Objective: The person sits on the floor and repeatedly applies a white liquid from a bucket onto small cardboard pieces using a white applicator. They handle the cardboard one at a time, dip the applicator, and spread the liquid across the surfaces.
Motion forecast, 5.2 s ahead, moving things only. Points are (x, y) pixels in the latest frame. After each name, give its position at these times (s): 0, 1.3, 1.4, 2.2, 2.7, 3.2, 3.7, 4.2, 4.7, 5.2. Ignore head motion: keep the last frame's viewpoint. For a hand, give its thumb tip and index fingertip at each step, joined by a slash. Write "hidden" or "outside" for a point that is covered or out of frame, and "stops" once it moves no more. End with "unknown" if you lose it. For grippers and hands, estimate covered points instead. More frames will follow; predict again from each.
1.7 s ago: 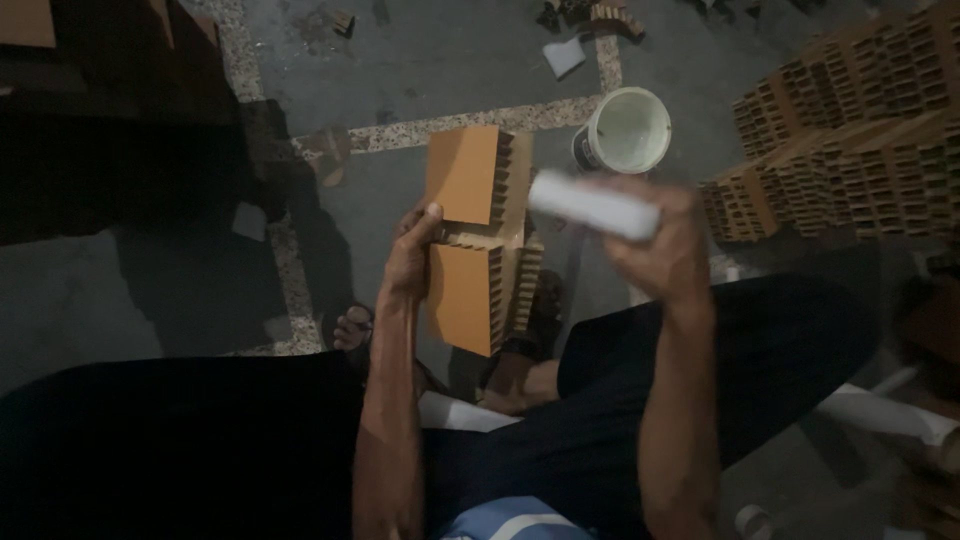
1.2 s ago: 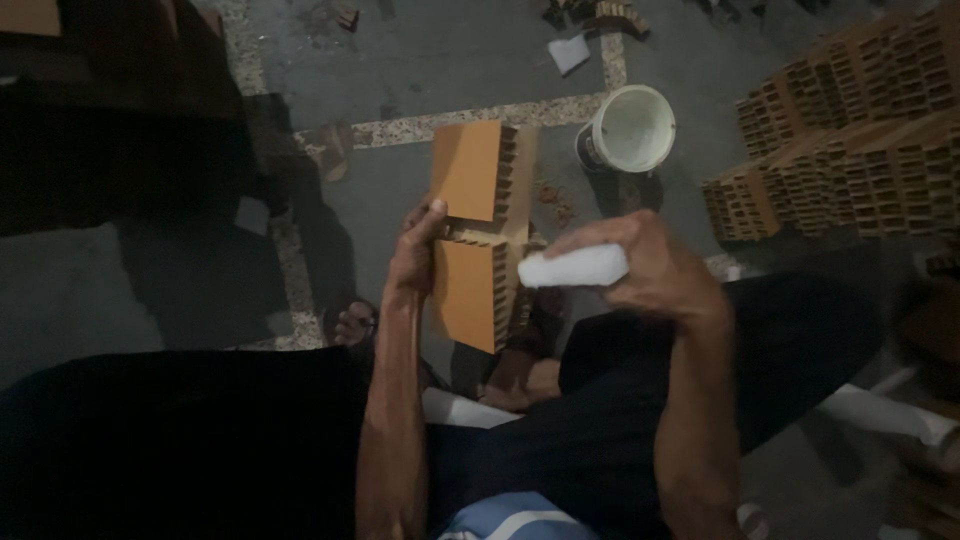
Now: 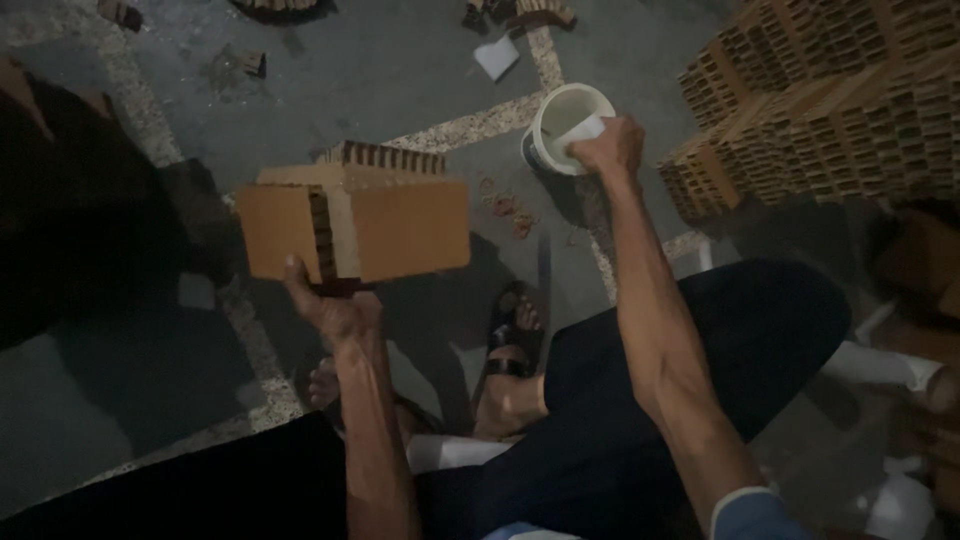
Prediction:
white foam applicator: (586, 133) (419, 159) (413, 137) (431, 181) (597, 119) (598, 113) (538, 169) (418, 257) (394, 206) (426, 238)
three-panel honeycomb cardboard piece: (354, 219) (358, 203) (364, 206) (356, 204) (382, 186) (389, 210) (384, 207) stops
left hand: (291, 264)/(303, 232) (367, 244)/(376, 221) (368, 246)/(371, 221) (359, 247)/(368, 220) (365, 241)/(368, 245) (363, 280)/(342, 295) (380, 275)/(359, 283) stops
right hand: (568, 146)/(591, 129) (400, 170)/(422, 156) (395, 156)/(417, 143) (414, 196)/(429, 173) (577, 125)/(591, 121) (591, 121)/(611, 114) (533, 175)/(544, 169) (408, 259)/(412, 247) (383, 212)/(396, 202) (418, 247)/(428, 235)

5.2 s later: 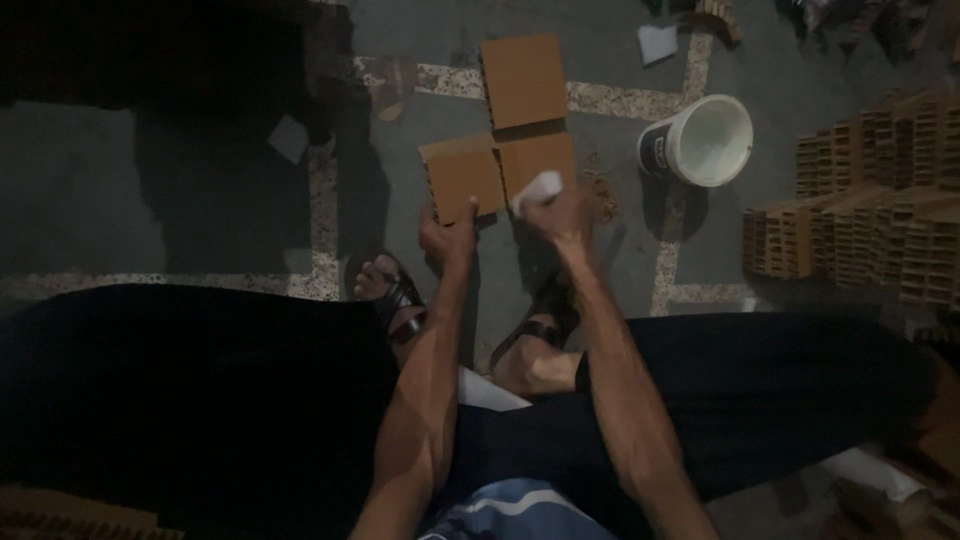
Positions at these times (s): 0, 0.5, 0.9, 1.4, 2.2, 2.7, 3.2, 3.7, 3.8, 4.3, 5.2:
white foam applicator: (537, 191) (523, 190) (752, 140) (759, 136) (545, 155) (532, 103) (525, 81) (585, 143) (672, 130) (720, 145) (656, 150)
three-panel honeycomb cardboard piece: (504, 138) (500, 136) (516, 161) (526, 168) (517, 170) (515, 170) (510, 168) (528, 181) (538, 186) (497, 125) (508, 119)
left hand: (474, 199)/(444, 200) (472, 200)/(444, 204) (486, 225)/(456, 212) (487, 228)/(459, 221) (488, 229)/(460, 224) (491, 226)/(466, 223) (491, 225)/(464, 222) (493, 222)/(462, 208) (486, 209)/(458, 179) (466, 158)/(432, 113) (478, 224)/(488, 188)
right hand: (526, 196)/(539, 188) (511, 193)/(522, 185) (724, 141)/(747, 142) (747, 137)/(772, 141) (536, 160)/(549, 151) (523, 101)/(537, 104) (512, 90)/(529, 96) (583, 148)/(598, 148) (664, 135)/(683, 138) (710, 152)/(734, 154) (646, 156)/(660, 156)

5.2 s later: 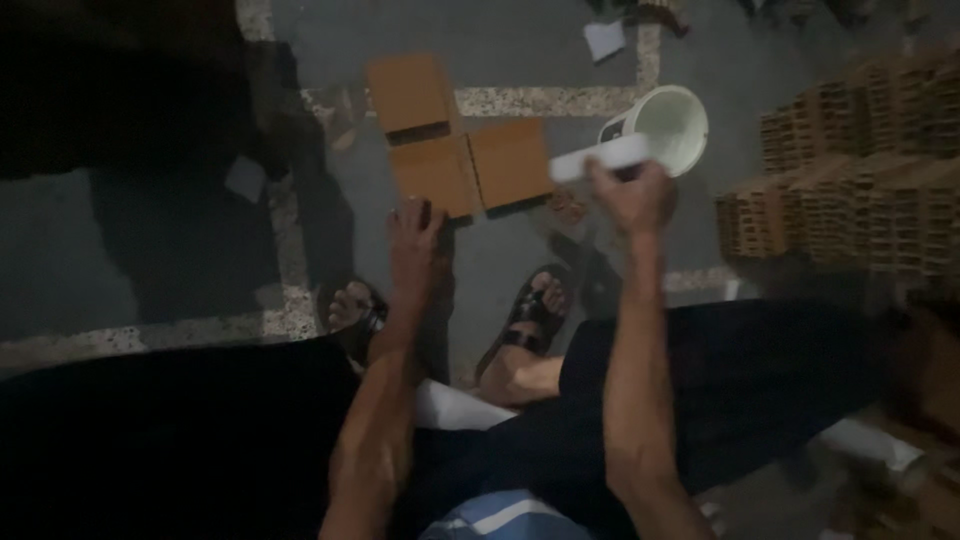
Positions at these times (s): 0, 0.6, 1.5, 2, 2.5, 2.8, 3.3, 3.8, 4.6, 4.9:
white foam applicator: (600, 158) (495, 175) (506, 185) (502, 182) (616, 165) (713, 155) (652, 113) (707, 117) (724, 110) (710, 100)
three-panel honeycomb cardboard piece: (451, 144) (439, 146) (441, 144) (439, 135) (460, 99) outside stops
left hand: (437, 249)/(441, 214) (439, 257)/(436, 217) (436, 252)/(437, 214) (434, 243)/(436, 210) (449, 177)/(424, 163) (461, 107)/(449, 73) outside outside outside outside
right hand: (590, 165)/(606, 162) (483, 173)/(494, 169) (496, 193)/(511, 182) (486, 189)/(503, 180) (597, 163)/(615, 154) (689, 152)/(716, 150) (641, 125)/(669, 126) (708, 105)/(733, 110) (731, 102)/(715, 108) (734, 99)/(714, 98)

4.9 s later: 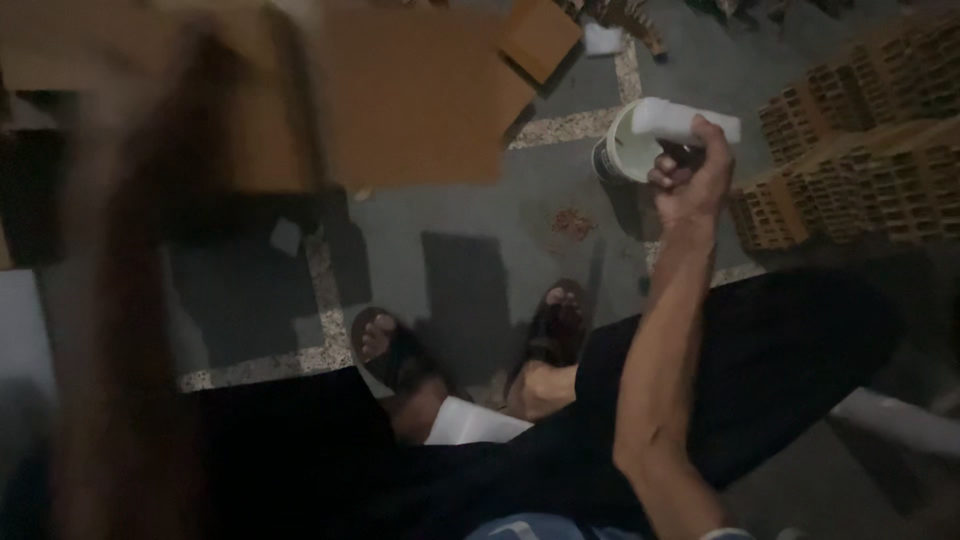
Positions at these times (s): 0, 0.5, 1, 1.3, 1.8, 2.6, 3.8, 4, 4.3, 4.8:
white foam applicator: (686, 123) (514, 170) (519, 206) (528, 189) (548, 163) (568, 261) (670, 174) (551, 208) (504, 203) (514, 233)
three-panel honeycomb cardboard piece: (322, 99) (429, 186) (416, 168) (445, 173) (469, 177) (470, 182) (465, 244) stops
left hand: (230, 35)/(227, 50) (412, 203)/(378, 191) (402, 188)/(383, 168) (424, 195)/(424, 186) (438, 195)/(439, 183) (445, 201)/(440, 185) (410, 225)/(404, 221) (423, 222)/(410, 210) (430, 224)/(426, 211) (427, 224)/(425, 209)
right hand: (707, 119)/(691, 121) (510, 180)/(518, 171) (506, 207)/(519, 195) (518, 203)/(524, 179) (544, 174)/(552, 161) (562, 272)/(561, 253) (662, 167)/(665, 177) (546, 209)/(558, 204) (493, 202)/(510, 198) (513, 229)/(528, 220)

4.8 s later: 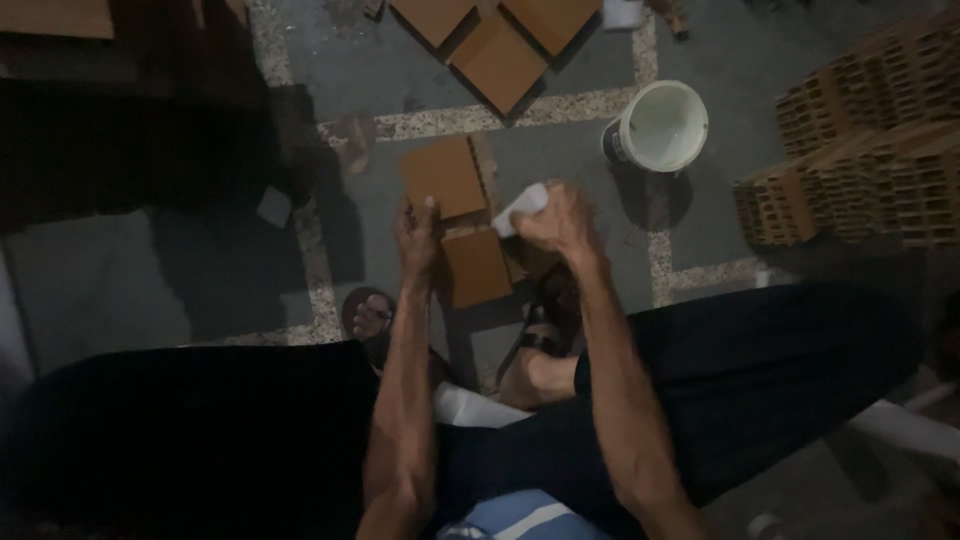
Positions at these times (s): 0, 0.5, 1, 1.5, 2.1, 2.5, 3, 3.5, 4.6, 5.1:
white foam applicator: (521, 210) (539, 141) (541, 142) (547, 134) (539, 132) (534, 128) (534, 187) (681, 147) (590, 158) (484, 150)
three-panel honeycomb cardboard piece: (473, 225) (482, 222) (487, 226) (489, 225) (487, 222) (491, 228) (473, 221) (426, 181) (449, 178) (453, 177)
left hand: (431, 197)/(428, 182) (445, 198)/(442, 183) (446, 197)/(445, 182) (444, 197)/(445, 186) (442, 197)/(441, 180) (448, 200)/(448, 179) (433, 193)/(435, 173) (366, 202)/(389, 183) (427, 234)/(430, 225) (441, 223)/(444, 214)
right hand: (520, 206)/(535, 197) (525, 146)/(537, 140) (532, 150)/(543, 145) (536, 147)/(546, 144) (530, 147)/(543, 140) (530, 137)/(541, 125) (530, 193)/(537, 176) (665, 158)/(682, 146) (588, 161)/(594, 161) (478, 156)/(493, 157)

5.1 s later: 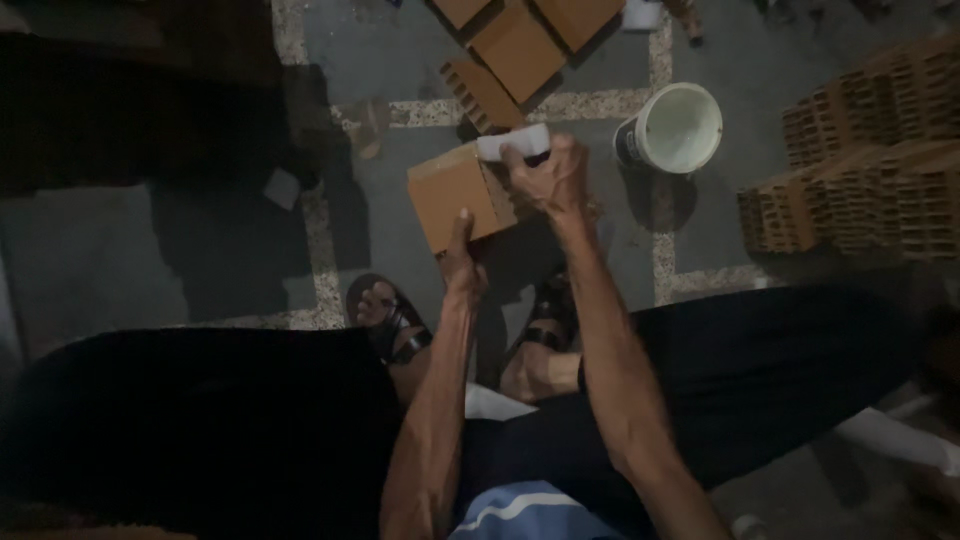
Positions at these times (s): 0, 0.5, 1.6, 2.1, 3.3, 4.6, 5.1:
white foam applicator: (514, 144) (519, 142) (689, 121) (704, 123) (463, 182) (461, 125) (477, 180)
three-panel honeycomb cardboard piece: (477, 171) (480, 173) (452, 171) (463, 180) (455, 179) (475, 215) (474, 211)
left hand: (464, 216)/(465, 208) (463, 214)/(464, 203) (427, 224)/(406, 225) (447, 244)/(424, 247) (450, 243)/(421, 241) (468, 267)/(448, 268) (467, 267)/(445, 268)
right hand: (509, 150)/(522, 152) (513, 147)/(524, 139) (664, 132)/(683, 132) (695, 127)/(714, 127) (444, 186)/(456, 179) (447, 130)/(462, 130) (467, 191)/(479, 176)

